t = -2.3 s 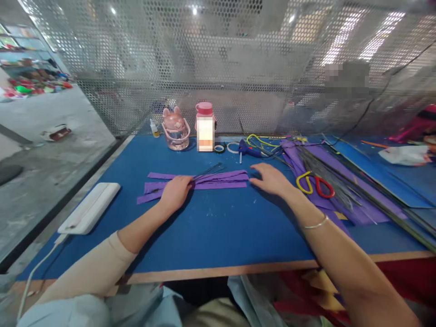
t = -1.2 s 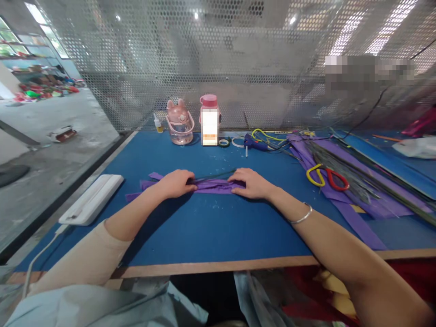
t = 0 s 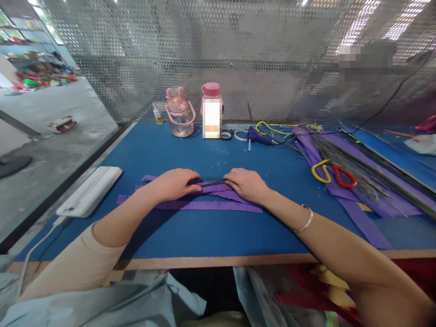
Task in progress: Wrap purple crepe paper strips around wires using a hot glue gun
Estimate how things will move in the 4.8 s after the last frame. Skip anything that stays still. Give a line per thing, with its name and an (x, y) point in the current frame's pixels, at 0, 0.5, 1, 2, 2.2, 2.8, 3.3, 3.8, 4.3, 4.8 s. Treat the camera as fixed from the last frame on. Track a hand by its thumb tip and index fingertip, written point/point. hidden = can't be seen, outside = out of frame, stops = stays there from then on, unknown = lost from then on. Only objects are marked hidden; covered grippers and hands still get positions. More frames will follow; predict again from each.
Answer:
bundle of purple crepe paper strips: (201, 198) (201, 198) (200, 199) (197, 203) (205, 203) (197, 201) (200, 202) (204, 200) (168, 181) (151, 172)
bunch of thin dark wires: (206, 182) (210, 185) (210, 175) (211, 181) (210, 193) (211, 199) (211, 203) (204, 196) (176, 181) (158, 159)
single purple crepe paper strip: hidden hidden (206, 187) (211, 190) (209, 187) (211, 189) (213, 192) (223, 160) (281, 170) (281, 170)
scissors with red and yellow handles: (332, 173) (332, 173) (321, 165) (332, 170) (332, 170) (332, 170) (332, 170) (332, 170) (325, 166) (324, 168)
left hand: (201, 187)/(201, 181) (209, 189)/(207, 185) (202, 180)/(202, 182) (210, 188)/(204, 190) (211, 217)/(205, 199) (208, 208)/(208, 199) (206, 209)/(206, 201) (210, 211)/(208, 188) (178, 185)/(166, 185) (155, 158)/(153, 157)
right hand: (225, 182)/(224, 182) (223, 185)/(222, 179) (306, 167)/(317, 166) (229, 214)/(230, 203) (238, 201)/(232, 196) (235, 189)/(235, 194) (230, 199)/(233, 200) (244, 176)/(241, 178) (312, 172)/(322, 177) (322, 172)/(331, 170)

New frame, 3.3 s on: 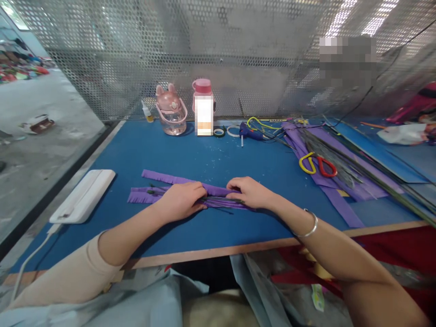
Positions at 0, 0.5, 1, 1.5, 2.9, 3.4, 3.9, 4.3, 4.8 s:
bundle of purple crepe paper strips: (198, 199) (202, 196) (164, 180) (145, 173) (139, 175) (119, 192) stops
bunch of thin dark wires: (208, 199) (200, 190) (168, 180) (144, 159) hidden (113, 186) stops
single purple crepe paper strip: (210, 189) (218, 158) (272, 165) stops
scissors with red and yellow handles: (317, 163) (317, 163) (310, 159) (310, 160) (161, 165) (165, 166) (166, 169) (168, 170) (173, 172)
left hand: (204, 205)/(203, 198) (208, 207)/(205, 185) (175, 184)/(162, 184) (149, 158)/(147, 157) (141, 181)/(134, 182) (131, 156)/(126, 157) unknown
right hand: (227, 194)/(229, 194) (238, 172)/(236, 173) (300, 165)/(309, 168) (308, 164)/(316, 161) (175, 172)/(170, 165) (177, 173)/(172, 166) (166, 180)/(167, 170) (180, 136)/(174, 132) (322, 169)/(321, 175)

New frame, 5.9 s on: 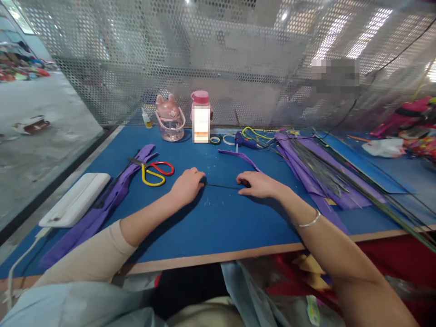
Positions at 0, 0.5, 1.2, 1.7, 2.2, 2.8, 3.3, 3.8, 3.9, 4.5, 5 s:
single purple crepe paper strip: (255, 167) (255, 167) (255, 167) (255, 167) (255, 167) (255, 167) (255, 167) (259, 171) (255, 175) (215, 214) (212, 210)
single thin dark wire: (232, 188) (218, 183) (211, 180) (211, 182) (211, 181) (209, 184) (206, 187) (218, 185) (219, 184) (234, 200) (260, 185)
left hand: (202, 183)/(206, 180) (200, 183)/(201, 177) (202, 180)/(205, 177) (203, 183)/(206, 180) (201, 181)/(204, 183) (202, 180)/(203, 187) (200, 177)/(199, 183) (183, 158)/(183, 168) (185, 159)/(184, 169) (189, 161)/(191, 172) (210, 198)/(204, 188)
right hand: (238, 190)/(238, 185) (220, 181)/(222, 183) (214, 180)/(213, 183) (213, 182)/(212, 184) (210, 186)/(211, 183) (209, 187)/(208, 184) (205, 188)/(203, 194) (260, 175)/(260, 173) (258, 180)/(254, 178) (218, 181)/(212, 191) (243, 176)/(240, 175)

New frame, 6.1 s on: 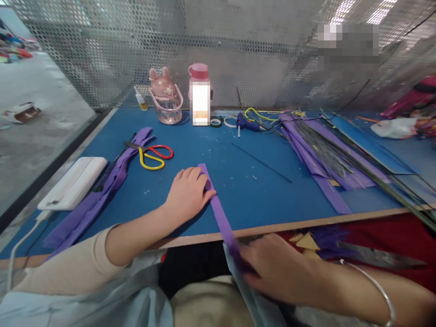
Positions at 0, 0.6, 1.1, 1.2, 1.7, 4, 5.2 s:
single purple crepe paper strip: (226, 232) (223, 215) (219, 214) (220, 212) (218, 208) (218, 207) (220, 211)
blue hot glue gun: (247, 124) (244, 121) (247, 140) (240, 148) (229, 159) (241, 146) (227, 159)
left hand: (212, 189)/(205, 182) (213, 193)/(207, 186) (214, 187)/(211, 182) (213, 188)/(209, 181) (210, 180)/(205, 174) (146, 101)/(140, 101) (218, 198)/(210, 176)
right hand: (246, 272)/(249, 265) (250, 130)/(247, 120) (247, 146)/(244, 148) (241, 156)/(238, 158) (232, 167)/(227, 163) (240, 156)/(236, 152) (230, 166)/(226, 164)

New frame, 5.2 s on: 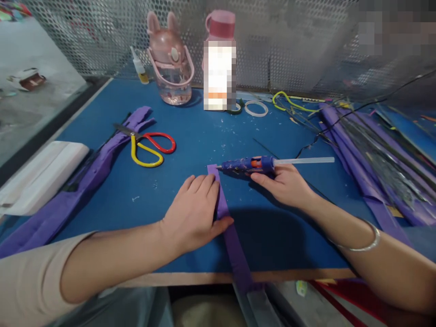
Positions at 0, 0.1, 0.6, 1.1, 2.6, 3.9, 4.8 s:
single purple crepe paper strip: (232, 241) (233, 240) (232, 239) (232, 237) (232, 240) (232, 241) (240, 251)
single thin dark wire: (272, 154) (272, 154) (272, 154) (272, 154) (272, 154) (286, 161) (261, 179)
blue hot glue gun: (250, 166) (249, 165) (246, 166) (250, 169) (274, 136) (275, 117) (275, 117)
left hand: (230, 216)/(221, 183) (230, 216)/(221, 184) (225, 201)/(221, 185) (218, 193)/(218, 182) (217, 193)/(214, 181) (210, 169)/(207, 159) (210, 169)/(207, 170)
right hand: (252, 173)/(244, 168) (250, 173)/(243, 168) (247, 175)/(242, 167) (248, 178)/(243, 166) (277, 151)/(273, 128) (270, 156)/(275, 153) (243, 170)/(237, 173)

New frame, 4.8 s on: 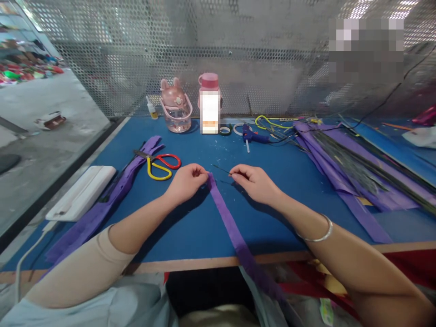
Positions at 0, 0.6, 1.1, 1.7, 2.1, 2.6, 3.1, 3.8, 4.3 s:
single purple crepe paper strip: (235, 236) (249, 232) (249, 237) (253, 239) (256, 238) (259, 240) (254, 238) (239, 233) (230, 231)
single thin dark wire: (245, 180) (248, 186) (247, 188) (250, 192) (267, 190) (270, 192) (272, 194) (250, 193) (250, 193)
blue hot glue gun: (255, 136) (255, 136) (255, 136) (255, 136) (255, 136) (255, 136) (255, 136) (255, 130) (269, 118)
left hand: (209, 177)/(206, 179) (215, 178)/(212, 166) (205, 179)/(212, 164) (208, 174)/(216, 182) (212, 190)/(213, 188) (213, 189)/(212, 177) (211, 181)/(216, 181) (208, 165)/(210, 160) (251, 138)/(249, 135)
right hand: (233, 175)/(229, 179) (228, 181)/(220, 181) (229, 184)/(220, 183) (234, 185)/(217, 184) (230, 190)/(216, 189) (232, 188)/(219, 188) (229, 186)/(219, 187) (258, 140)/(258, 131) (268, 132)/(269, 121)

